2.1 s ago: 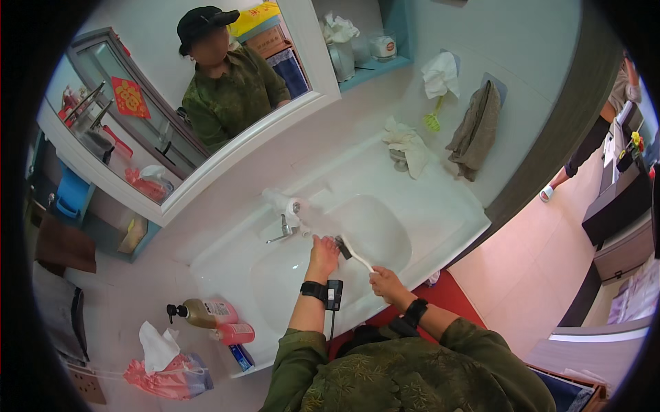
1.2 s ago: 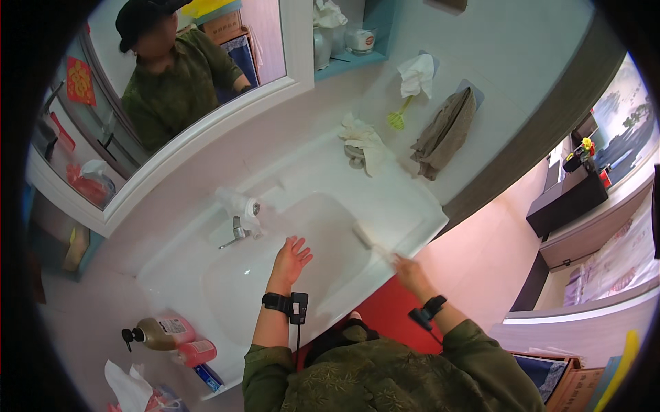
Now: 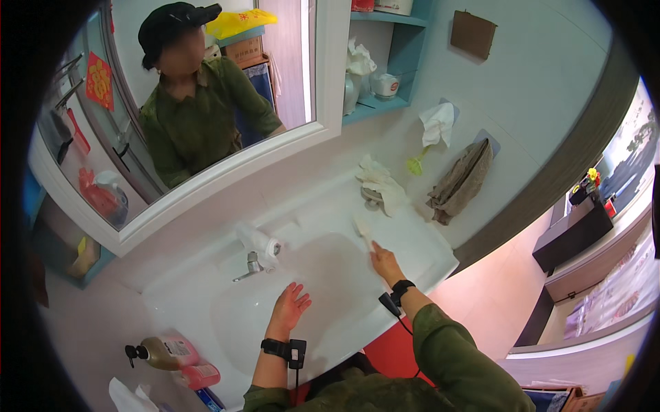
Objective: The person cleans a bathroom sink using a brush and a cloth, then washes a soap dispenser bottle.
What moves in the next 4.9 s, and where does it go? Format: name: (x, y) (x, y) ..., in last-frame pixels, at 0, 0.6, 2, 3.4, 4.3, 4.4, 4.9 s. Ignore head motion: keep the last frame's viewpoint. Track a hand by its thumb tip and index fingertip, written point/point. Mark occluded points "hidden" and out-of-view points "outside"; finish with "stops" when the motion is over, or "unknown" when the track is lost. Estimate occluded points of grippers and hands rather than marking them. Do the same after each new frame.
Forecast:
white scrub brush with black bristles: (367, 236) (340, 251) (348, 289) (408, 301) (380, 318) (414, 291) (430, 257)
left hand: (289, 286)/(294, 284) (280, 293)/(284, 288) (285, 301)/(287, 296) (282, 294)/(277, 285) (339, 328)/(338, 320) (344, 331)/(342, 322) (373, 343)/(371, 336)
right hand: (372, 253)/(374, 241) (352, 265)/(353, 251) (360, 310)/(360, 301) (424, 315)/(424, 302) (416, 317)/(415, 304) (430, 308)/(429, 294) (441, 271)/(440, 260)

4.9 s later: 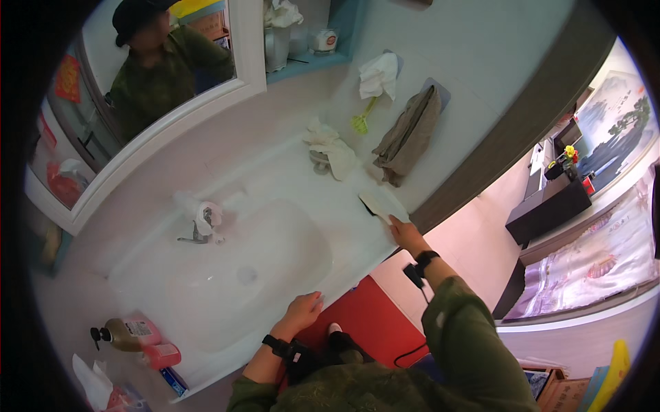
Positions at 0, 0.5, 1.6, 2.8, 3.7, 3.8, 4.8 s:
white scrub brush with black bristles: (379, 213) (379, 217) (379, 221) (371, 210) (349, 193) (373, 208) (343, 181)
left hand: (321, 304)/(320, 297) (314, 299)/(314, 290) (380, 232)/(375, 217) (368, 211)/(370, 201) (345, 189)/(345, 180) (363, 206)/(362, 194) (340, 177)/(338, 167)
right hand: (392, 227)/(391, 216) (394, 231)/(392, 220) (393, 234)/(390, 224) (382, 226)/(381, 214) (357, 202)/(355, 191) (376, 220)/(374, 209) (349, 189)/(348, 179)

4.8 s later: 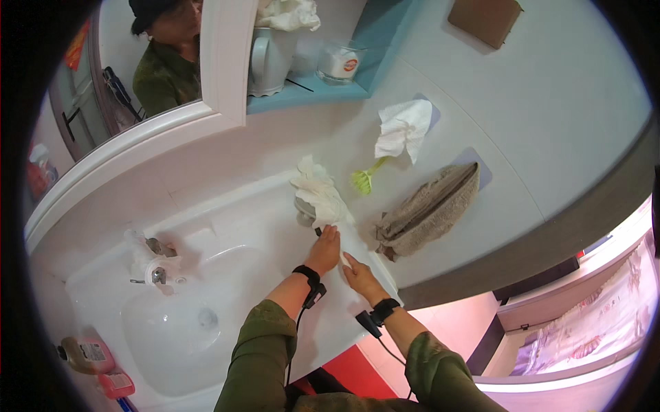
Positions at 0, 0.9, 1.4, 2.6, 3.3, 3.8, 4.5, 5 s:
white scrub brush with black bristles: (339, 253) (381, 309) (387, 311) (205, 392) (242, 356) (247, 326) (223, 300) (240, 301)
chrome faucet lever handle: (140, 281) (140, 281) (140, 281) (140, 281) (140, 281) (140, 281) (167, 264) (179, 266)
left hand: (336, 246)/(336, 232) (377, 304)/(379, 289) (383, 311)/(383, 291) (211, 394)/(190, 379) (245, 358)/(234, 352) (204, 297)/(211, 291) (166, 261)/(162, 255) (186, 280)/(177, 270)
right hand: (345, 268)/(346, 254) (392, 329)/(390, 312) (395, 327)/(394, 311) (216, 398)/(202, 388) (249, 362)/(243, 346) (268, 332)/(270, 345) (245, 314)/(237, 325) (249, 318)/(242, 320)

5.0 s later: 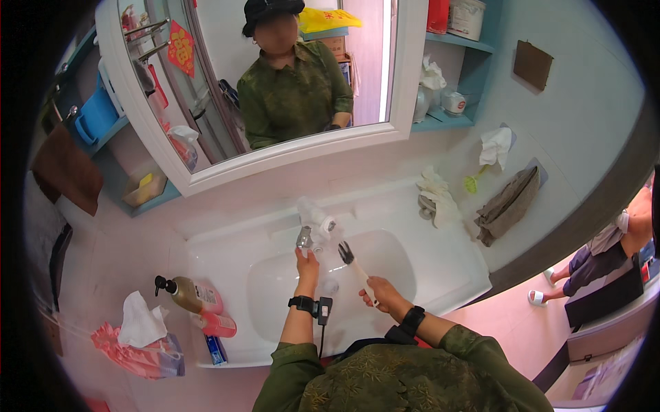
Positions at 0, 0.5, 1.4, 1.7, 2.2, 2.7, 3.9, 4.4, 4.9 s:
white scrub brush with black bristles: (357, 270) (357, 270) (346, 267) (369, 264) (378, 296) (369, 302) (101, 375) hidden hidden
chrome faucet lever handle: (303, 244) (293, 245) (278, 247) (298, 240) (263, 245) stops
left hand: (306, 256)/(297, 249) (352, 265)/(342, 256) (296, 246)/(292, 242) (290, 241)/(287, 235) (309, 256)/(291, 242) (362, 302)/(362, 295) (134, 396)/(117, 380) unknown
right hand: (362, 283)/(355, 286) (368, 286)/(362, 284) (374, 277)/(370, 271) (386, 283)/(380, 277) (385, 298)/(381, 291) (383, 307)/(377, 298) (153, 395)/(125, 372) (103, 390)/(82, 369) (107, 391)/(86, 370)

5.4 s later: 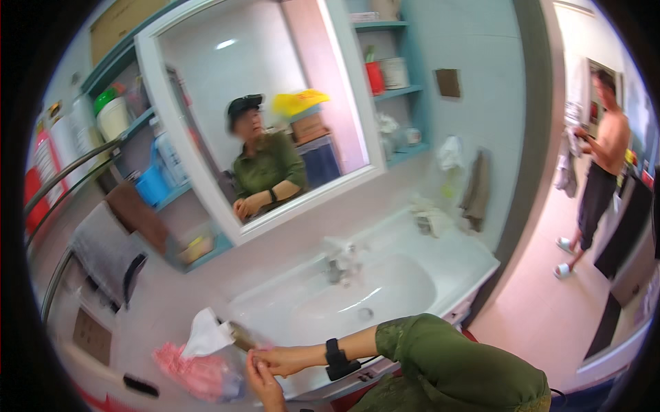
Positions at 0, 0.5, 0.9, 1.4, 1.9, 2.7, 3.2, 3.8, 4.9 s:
gray-brown cleaning cloth: (475, 192) (475, 192) (476, 196) (479, 196) (420, 283) (374, 305) (372, 323) (388, 305) (473, 276)
left hand: (263, 362)/(255, 350) (388, 293)/(383, 281) (430, 271)/(424, 261) (419, 272)/(416, 266) (410, 261)/(410, 255) (344, 303)/(334, 297) (337, 284)/(329, 277) (336, 290)/(331, 285) (468, 290)/(465, 279)
right hand: (268, 369)/(254, 358) (442, 238)/(446, 230) (486, 179)/(488, 177) (496, 146)/(491, 143) (417, 266)/(410, 269) (394, 304)/(395, 292) (381, 330)/(379, 321) (393, 299)/(391, 299) (477, 269)/(480, 261)

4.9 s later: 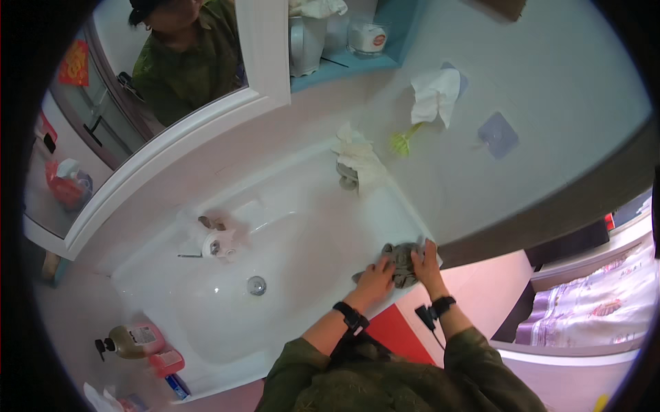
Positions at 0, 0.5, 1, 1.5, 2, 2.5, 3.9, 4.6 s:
gray-brown cleaning cloth: (400, 265) (338, 229) (379, 238) (283, 211) (282, 217) (253, 214) (263, 224) (241, 216)
left hand: (389, 283)/(388, 265) (352, 263)/(346, 248) (376, 285)/(381, 265) (297, 258)/(283, 241) (268, 272)/(254, 260) (272, 274)/(263, 269) (260, 291)/(256, 283) (257, 285)/(253, 278)
right hand: (407, 256)/(413, 245) (341, 238)/(335, 226) (380, 256)/(378, 241) (285, 224)/(276, 213) (289, 222)/(280, 214) (258, 226)/(250, 217) (253, 216)/(261, 206) (242, 227)/(241, 212)

